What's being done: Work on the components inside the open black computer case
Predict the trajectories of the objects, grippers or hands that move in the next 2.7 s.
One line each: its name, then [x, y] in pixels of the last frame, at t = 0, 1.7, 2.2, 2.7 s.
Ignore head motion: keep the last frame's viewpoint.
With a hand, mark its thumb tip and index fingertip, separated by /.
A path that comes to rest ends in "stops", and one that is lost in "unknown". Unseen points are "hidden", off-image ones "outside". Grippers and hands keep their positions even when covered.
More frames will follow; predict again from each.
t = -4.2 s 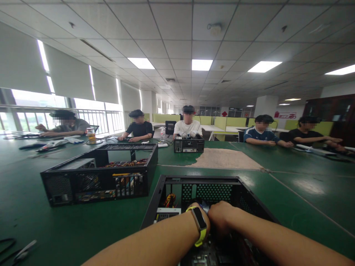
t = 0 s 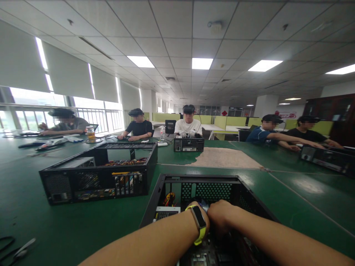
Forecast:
left hand: [200, 245]/[202, 232] [208, 250]/[203, 228] [202, 247]/[203, 232] [204, 242]/[206, 224]

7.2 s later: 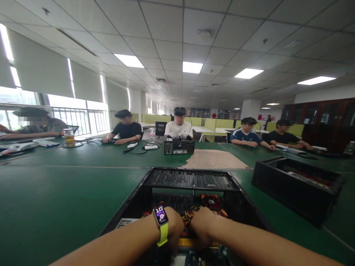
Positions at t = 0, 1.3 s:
left hand: [181, 256]/[177, 243] [182, 233]/[183, 228]
right hand: [203, 253]/[196, 233] [201, 236]/[199, 226]

